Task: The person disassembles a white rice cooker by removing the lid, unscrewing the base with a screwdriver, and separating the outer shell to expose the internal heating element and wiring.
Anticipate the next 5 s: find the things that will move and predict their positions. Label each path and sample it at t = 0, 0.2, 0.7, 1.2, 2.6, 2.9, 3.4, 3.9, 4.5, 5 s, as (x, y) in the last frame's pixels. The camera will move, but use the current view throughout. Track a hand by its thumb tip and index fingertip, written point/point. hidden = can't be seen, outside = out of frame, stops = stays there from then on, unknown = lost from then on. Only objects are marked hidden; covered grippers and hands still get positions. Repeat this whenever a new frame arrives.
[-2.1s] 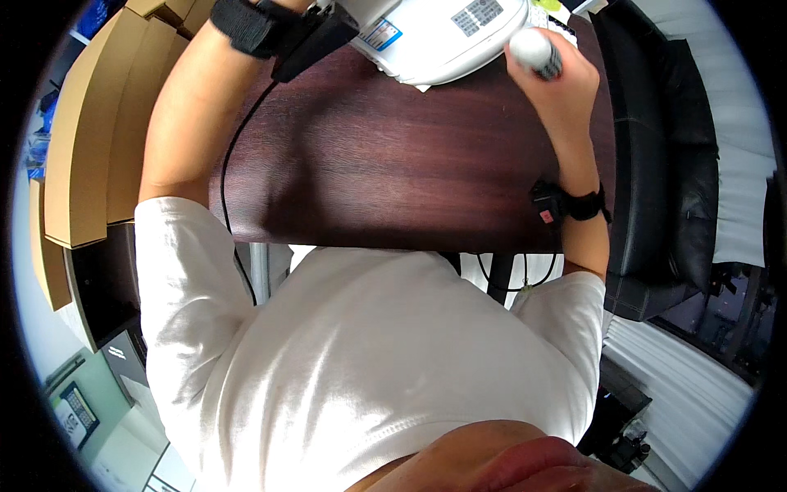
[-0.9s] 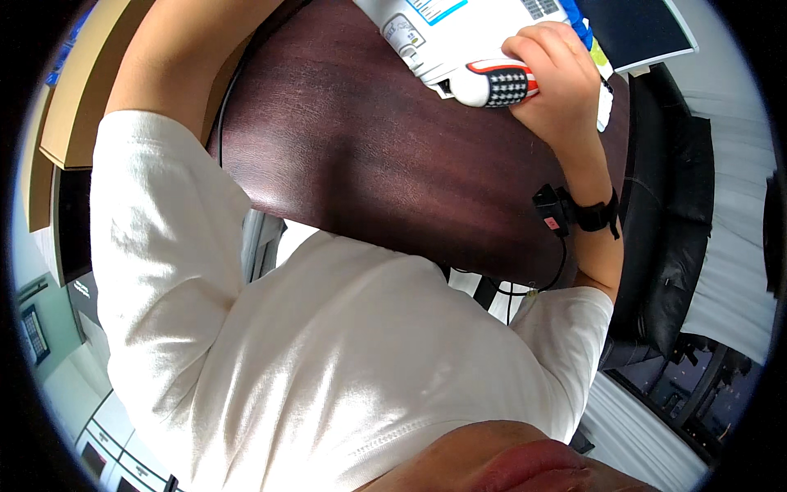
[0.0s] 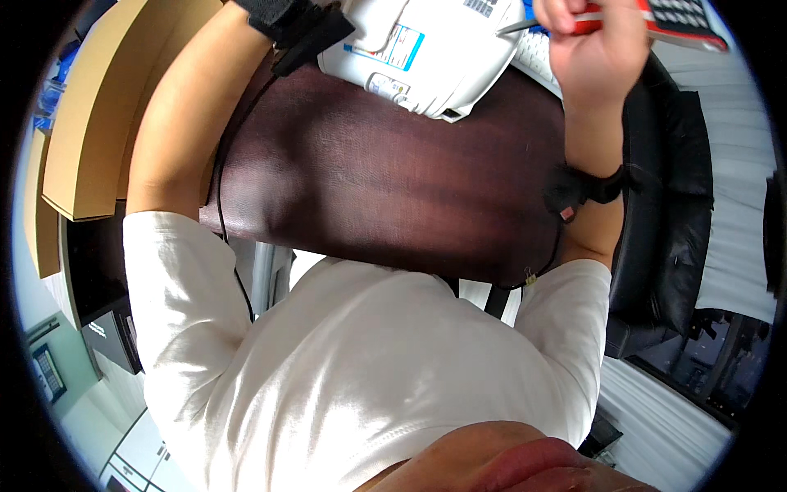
white rice cooker with flower print and hinged lid: (424, 47) (419, 43) (427, 39) (422, 29) (425, 32) (422, 33) (422, 25) (424, 16) (419, 22) (420, 25)
screwdriver with stars-and-stripes handle: (615, 17) (578, 0) outside outside (613, 7) (615, 10) hidden hidden outside hidden
white rice cooker base cover: (489, 76) (489, 73) (501, 68) (503, 68) (511, 58) (511, 57) (514, 48) (515, 46) (513, 55) (512, 57)
left hand: outside outside outside (464, 54)/outside (471, 49)/outside (472, 51)/outside (460, 56)/outside (452, 69)/outside (446, 78)/outside (439, 101)/(501, 16)
right hand: outside outside outside outside outside/(564, 37) outside/(565, 43) outside/(561, 13) outside/(564, 5) outside/(571, 21) outside

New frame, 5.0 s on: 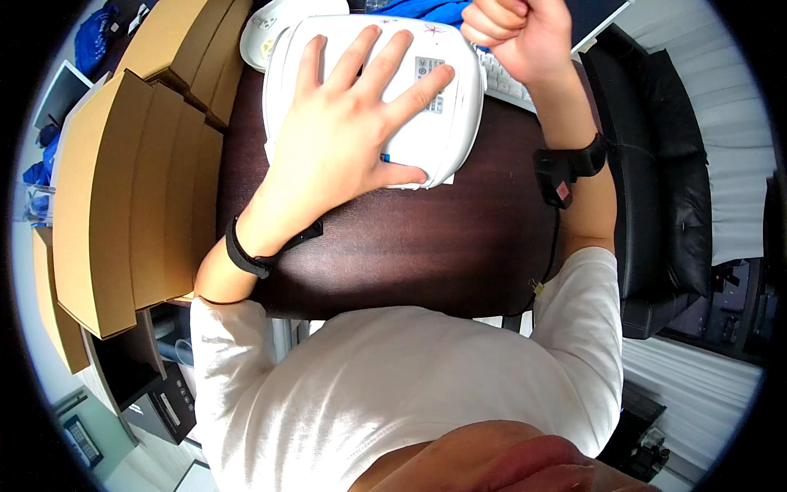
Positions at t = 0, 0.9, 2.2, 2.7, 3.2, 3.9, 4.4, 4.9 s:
white rice cooker with flower print and hinged lid: (375, 98) (381, 136) (382, 153) (382, 161) (383, 161) (382, 161) (389, 171) (376, 164)
screwdriver with stars-and-stripes handle: hidden hidden (499, 40) (477, 133) (471, 119) (476, 120) (581, 63) (547, 83)
white rice cooker base cover: (471, 108) (473, 141) (479, 153) (477, 167) (478, 164) (485, 160) (493, 172) (471, 156)
left hand: (411, 168)/(450, 70) (398, 181)/(397, 45) (419, 192)/(417, 67) (404, 210)/(423, 62) (398, 204)/(422, 77) (409, 207)/(429, 73) (412, 207)/(446, 73) (424, 167)/(389, 46)
right hand: outside/(524, 15) (458, 6)/(499, 43) outside/(493, 55) (492, 47)/(505, 59) (454, 18)/(509, 47) (477, 41)/(525, 68) (513, 63)/(550, 92) (525, 75)/(535, 95)

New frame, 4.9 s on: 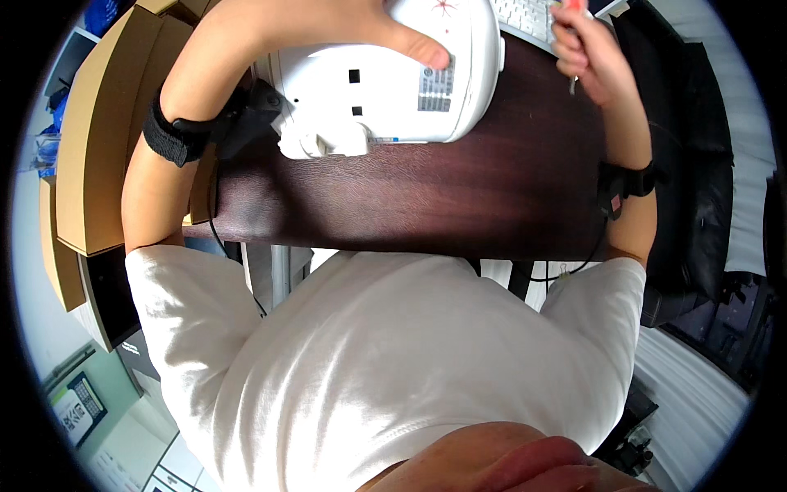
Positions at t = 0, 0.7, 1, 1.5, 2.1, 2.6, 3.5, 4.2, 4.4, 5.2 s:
white rice cooker with flower print and hinged lid: (384, 68) (379, 68) (379, 53) (379, 32) (379, 32) (428, 13) (438, 8) (433, 13) (442, 11) (486, 7)
screwdriver with stars-and-stripes handle: (574, 18) (504, 105) (489, 108) stops
white rice cooker base cover: (487, 68) (486, 69) (482, 53) (476, 45) (469, 46) hidden hidden hidden hidden hidden
left hand: (434, 68)/outside (332, 47)/(265, 20) (303, 14)/(269, 18) (342, 53)/outside (322, 57)/(256, 19) (377, 41)/(335, 10) outside outside outside unknown
right hand: (551, 8)/(562, 30) (483, 108)/(503, 89) (447, 91)/(461, 54) (447, 33)/(448, 21) (450, 16)/(455, 22) (511, 3)/outside (540, 3)/outside (540, 5)/(502, 1) (538, 2)/outside outside

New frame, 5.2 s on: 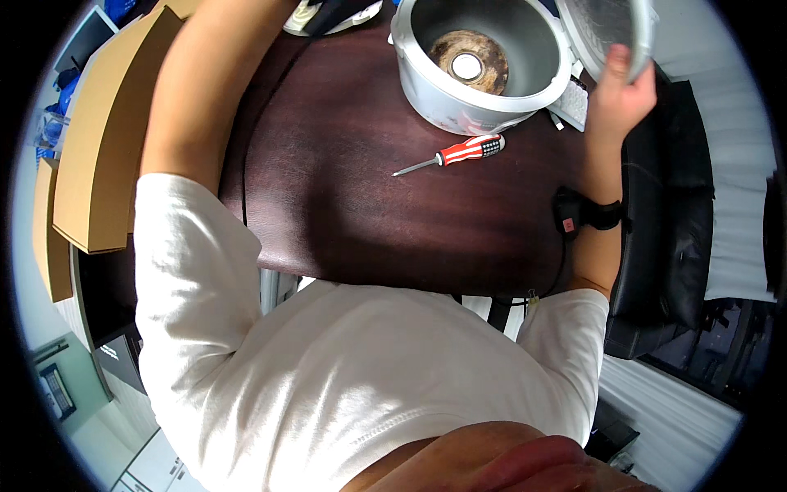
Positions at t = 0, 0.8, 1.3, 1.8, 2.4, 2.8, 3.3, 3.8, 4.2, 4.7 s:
white rice cooker with flower print and hinged lid: (482, 68) (464, 93) (442, 98) (436, 83) (449, 88) (452, 81) (451, 77) (459, 67) (479, 81) (472, 85)
screwdriver with stars-and-stripes handle: (462, 151) (462, 151) (462, 151) (462, 151) (462, 151) (462, 151) (463, 154) (476, 173) (489, 206) (501, 221)
white rice cooker base cover: hidden (527, 118) (411, 144) (435, 121) (446, 129) (460, 111) (468, 96) (472, 88) (514, 102) (534, 114)
right hand: (611, 41)/(611, 35) (668, 31)/(646, 11) (587, 34)/(572, 25) (490, 107)/(513, 80) (481, 111)/(493, 102) (498, 91)/(501, 86) (468, 167)/(477, 137) (461, 172)/(470, 161) (484, 174)/(474, 187) (510, 181)/(487, 197)

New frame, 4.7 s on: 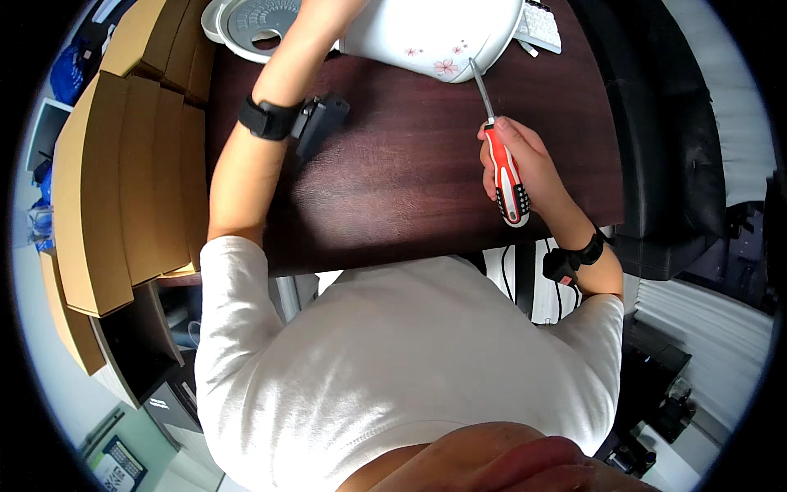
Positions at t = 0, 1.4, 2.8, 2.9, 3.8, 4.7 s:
white rice cooker with flower print and hinged lid: (424, 31) (408, 18) (416, 25) (413, 25) (410, 41) (415, 41)
screwdriver with stars-and-stripes handle: (500, 160) (509, 148) (499, 167) (501, 167) (557, 160) (508, 173)
white rice cooker base cover: (499, 39) (484, 26) (491, 33) (487, 31) (482, 44) (488, 49)
right hand: (496, 115)/(478, 139) (480, 95)/(473, 109) (475, 95)/(466, 123) (477, 97)/(467, 125) (550, 68)/(530, 99) (478, 91)/(479, 122)

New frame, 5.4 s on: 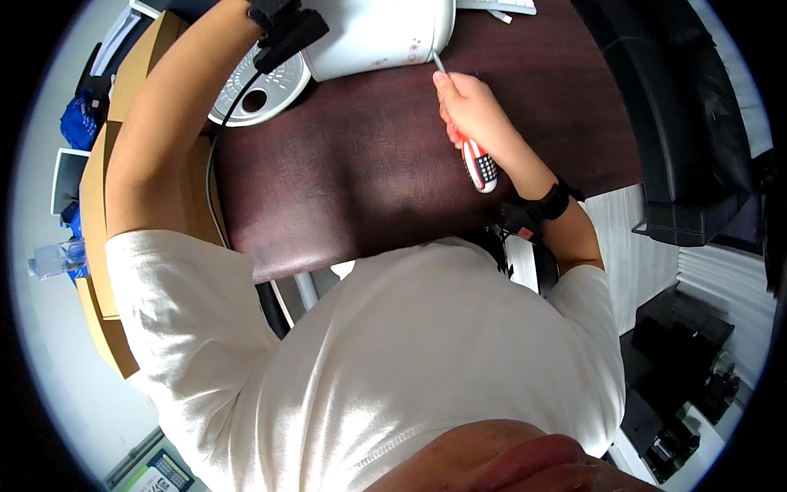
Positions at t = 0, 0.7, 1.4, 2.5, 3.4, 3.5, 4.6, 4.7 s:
white rice cooker with flower print and hinged lid: (373, 31) (372, 28) (376, 23) (361, 14) (384, 27) (385, 28) (395, 12) (391, 14)
screwdriver with stars-and-stripes handle: (470, 138) (467, 133) (497, 114) (509, 92) (497, 96) stops
white rice cooker base cover: (444, 25) (445, 19) (450, 13) (442, 12) (458, 31) (459, 35) (412, 59) (410, 64)
right hand: (432, 73)/(440, 105) (434, 63)/(439, 92) (438, 37)/(458, 71) (475, 46)/(486, 68) (434, 39)/(443, 12) (437, 43)/(444, 12) (447, 44)/(436, 51) (448, 48)/(432, 55)

